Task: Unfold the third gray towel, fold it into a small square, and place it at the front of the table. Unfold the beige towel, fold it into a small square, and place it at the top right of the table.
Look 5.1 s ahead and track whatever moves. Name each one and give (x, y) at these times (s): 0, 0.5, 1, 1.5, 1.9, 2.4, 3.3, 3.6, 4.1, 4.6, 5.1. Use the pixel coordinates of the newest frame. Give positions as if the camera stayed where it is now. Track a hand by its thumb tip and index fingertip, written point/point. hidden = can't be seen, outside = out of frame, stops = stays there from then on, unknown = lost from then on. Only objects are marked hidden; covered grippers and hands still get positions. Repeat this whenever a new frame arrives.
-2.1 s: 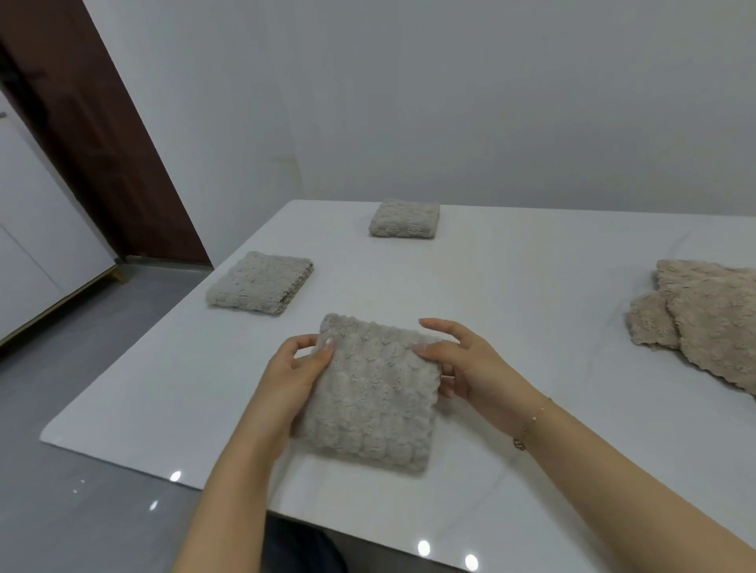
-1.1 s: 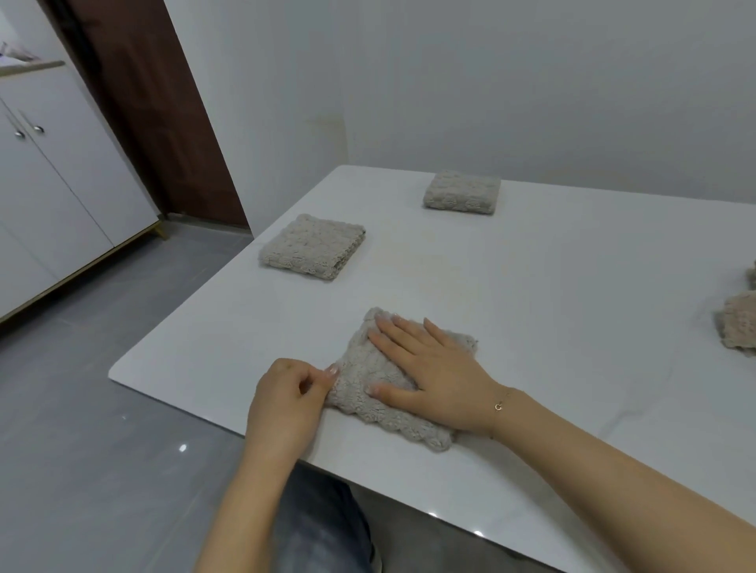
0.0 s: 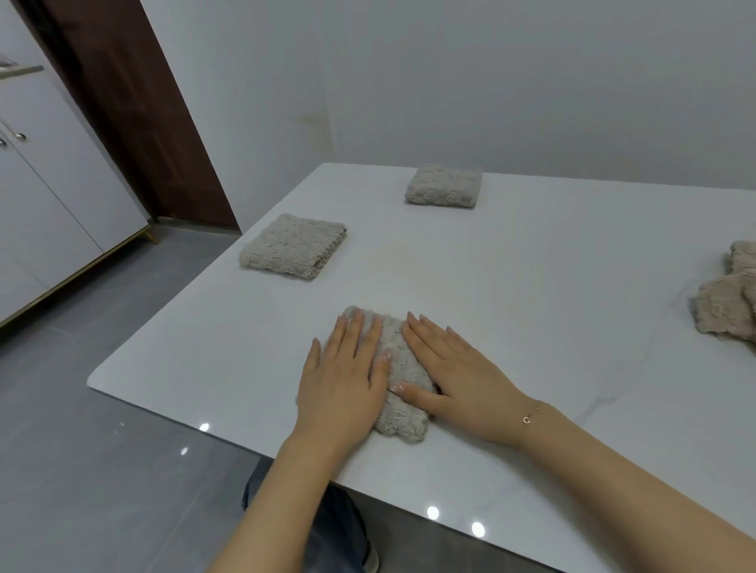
beige textured towel: (729, 307) (729, 307) (729, 307) (729, 307) outside outside outside (640, 243) (628, 246) (671, 265) (704, 259)
left hand: (380, 349)/(373, 307) (429, 330)/(419, 282) (651, 351)/(644, 299) outside outside (664, 244)/(678, 254) (665, 220)/(673, 237) (571, 220)/(591, 231) (598, 230)/(582, 214) (616, 259)/(617, 241) (670, 288)/(658, 258)
right hand: (398, 388)/(400, 320) (468, 364)/(466, 293) (725, 369)/(704, 308) outside outside outside outside (734, 292)/(746, 247) (658, 283)/(658, 263) outside (733, 262)/(726, 251)

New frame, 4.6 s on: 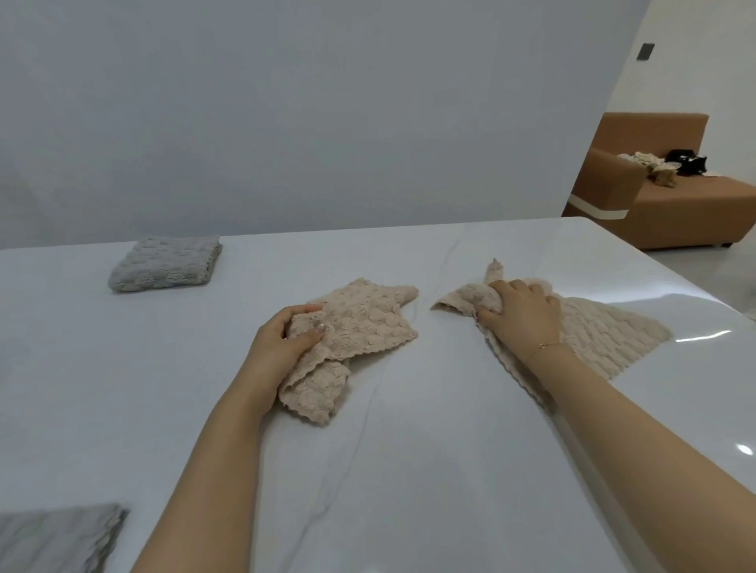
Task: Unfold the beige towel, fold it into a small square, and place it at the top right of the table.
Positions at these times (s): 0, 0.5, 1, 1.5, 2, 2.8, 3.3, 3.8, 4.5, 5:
beige textured towel: (345, 337) (354, 332) (329, 335) (304, 358) (296, 356) (287, 349) (292, 348) (307, 349) (276, 215) (263, 197)
left hand: (324, 327)/(324, 307) (371, 347)/(361, 316) (300, 294)/(306, 303) (248, 310)/(219, 291) (283, 437)/(281, 403) (245, 372)/(233, 398) (217, 372)/(214, 375) (159, 337)/(180, 333) (72, 39)/(72, 58) outside/(31, 92)
right hand: (480, 304)/(493, 287) (416, 306)/(411, 296) (399, 322)/(396, 310) (392, 330)/(389, 314) (362, 365)/(360, 362) (315, 392)/(312, 373) (367, 353)/(367, 360) (410, 316)/(400, 334) (405, 73)/(402, 73) (422, 88)/(408, 102)

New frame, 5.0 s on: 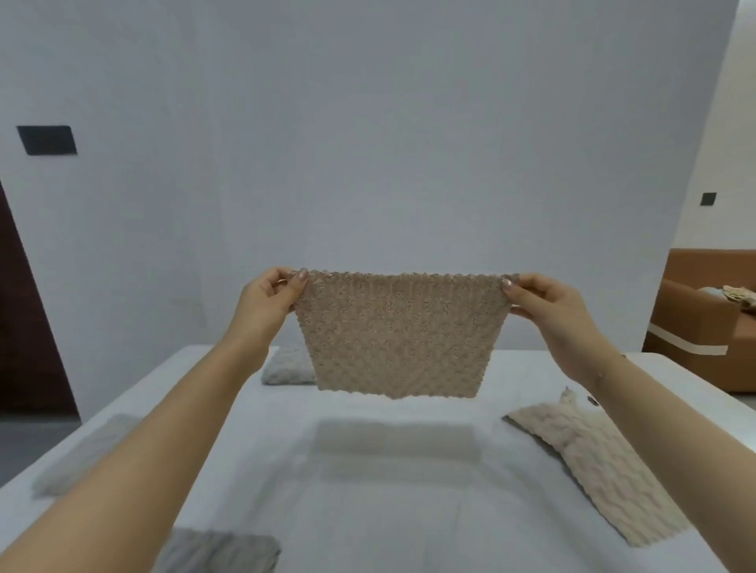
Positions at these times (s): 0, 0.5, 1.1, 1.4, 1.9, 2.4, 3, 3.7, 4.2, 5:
beige textured towel: (402, 334) (404, 508) (404, 495) (403, 491) stops
left hand: (306, 272)/(311, 284) (300, 514)/(303, 527) (319, 446)/(316, 458) (326, 440)/(320, 453) (325, 438)/(316, 450) (327, 436)/(312, 449) (315, 497)/(294, 521) (407, 460)/(395, 445) (350, 467)/(347, 436) (510, 522)/(504, 520)
right hand: (503, 285)/(494, 288) (533, 535)/(528, 546) (480, 450)/(484, 464) (477, 446)/(479, 460) (476, 442)/(480, 459) (475, 436)/(485, 449) (433, 493)/(425, 452) (418, 474)/(413, 445) (452, 475)/(455, 442) (510, 479)/(495, 456)

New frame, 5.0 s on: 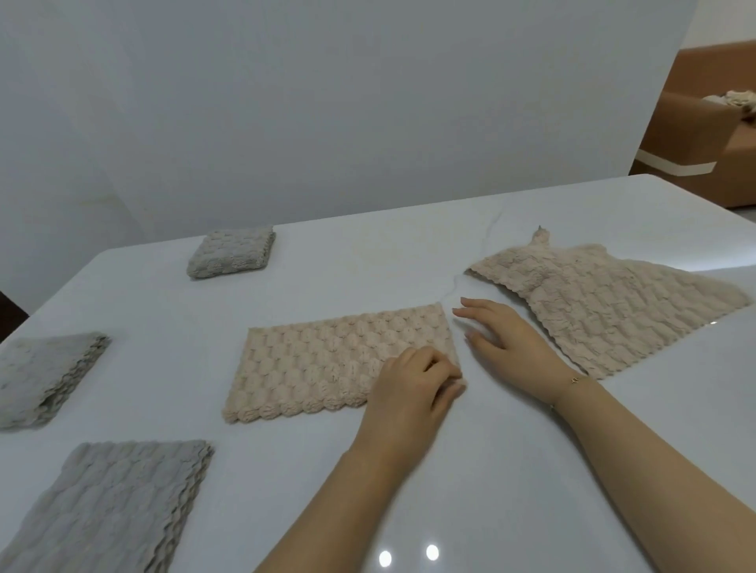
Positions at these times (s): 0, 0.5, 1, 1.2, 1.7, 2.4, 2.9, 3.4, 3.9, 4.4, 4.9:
beige textured towel: (345, 363) (343, 369) (332, 384) (324, 371) (306, 376) (304, 376) (302, 377) (303, 378) (307, 379) (302, 380) (301, 379)
left hand: (463, 380)/(458, 378) (411, 357)/(421, 368) (312, 371)/(327, 375) (264, 356)/(277, 356) (230, 369)/(229, 362) (242, 371)/(240, 379) (236, 373)/(232, 375) (326, 363)/(326, 331) (335, 369)/(335, 332) (328, 366)/(326, 329) (335, 369)/(328, 330)
right hand: (468, 335)/(452, 313) (486, 357)/(443, 311) (416, 355)/(412, 353) (352, 323)/(344, 318) (299, 330)/(308, 333) (293, 329)/(314, 332) (308, 318)/(310, 306) (345, 337)/(338, 318) (353, 344)/(342, 325) (347, 349)/(345, 322) (360, 345)/(366, 328)

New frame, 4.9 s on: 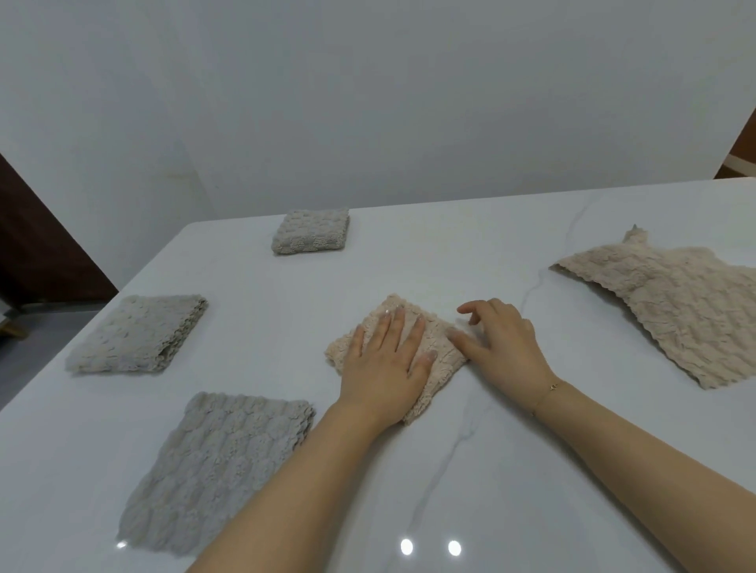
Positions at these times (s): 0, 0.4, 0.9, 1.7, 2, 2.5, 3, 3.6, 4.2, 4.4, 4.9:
beige textured towel: (397, 357) (397, 357) (400, 358) (428, 261) (428, 354) (418, 358) (418, 358) (421, 359) (463, 299) (510, 250) (555, 203)
left hand: (428, 349)/(419, 312) (399, 346)/(374, 311) (388, 332)/(375, 318) (403, 274)/(403, 262) (445, 395)/(432, 381) (412, 347)/(401, 313) (396, 339)/(384, 310) (371, 332)/(356, 357) (430, 278)/(412, 274) (470, 238)/(460, 239) (510, 255)/(506, 243)
right hand: (452, 328)/(457, 312) (406, 328)/(388, 301) (408, 330)/(394, 304) (512, 314)/(490, 314) (512, 322)/(494, 319) (438, 352)/(436, 315) (414, 342)/(415, 304) (443, 325)/(468, 337) (480, 278)/(477, 280) (522, 232)/(520, 237) (566, 185)/(563, 193)

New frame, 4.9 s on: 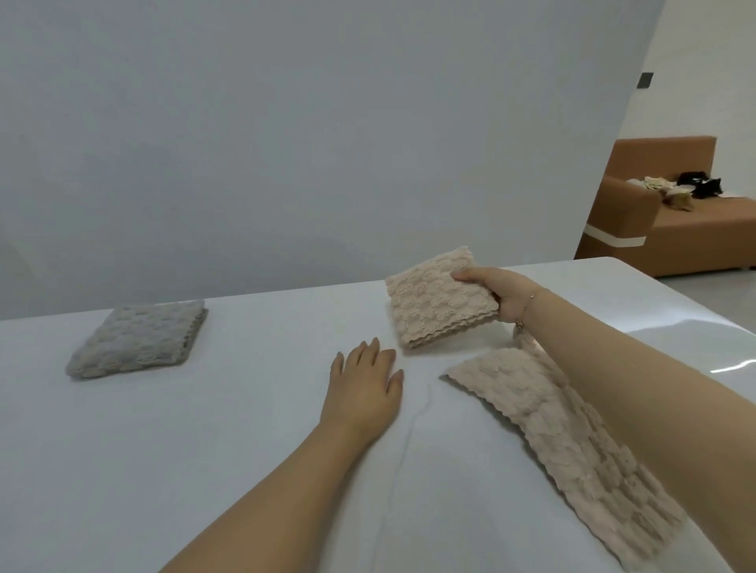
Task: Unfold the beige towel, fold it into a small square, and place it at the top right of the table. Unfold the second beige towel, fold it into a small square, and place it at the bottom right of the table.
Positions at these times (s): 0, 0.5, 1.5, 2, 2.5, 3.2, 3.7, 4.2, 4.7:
beige textured towel: (441, 298) (460, 299) stops
beige textured towel: (573, 443) (573, 443) (642, 451) outside outside outside outside outside outside
beige textured towel: hidden hidden hidden hidden outside (491, 518) (475, 443) (451, 448) (451, 448)
left hand: (394, 366)/(392, 346) (396, 360)/(393, 336) (391, 412)/(396, 394) (319, 530)/(332, 496) (112, 555)/(136, 523) outside/(290, 546) outside (61, 512)/(76, 509) (70, 496)/(77, 508)
right hand: (449, 278)/(448, 287) (469, 288)/(484, 288) (516, 391)/(518, 367) (451, 434)/(451, 438) (166, 569)/(167, 559) (396, 538)/(399, 477) (430, 461)/(433, 415) (265, 508)/(281, 489) outside

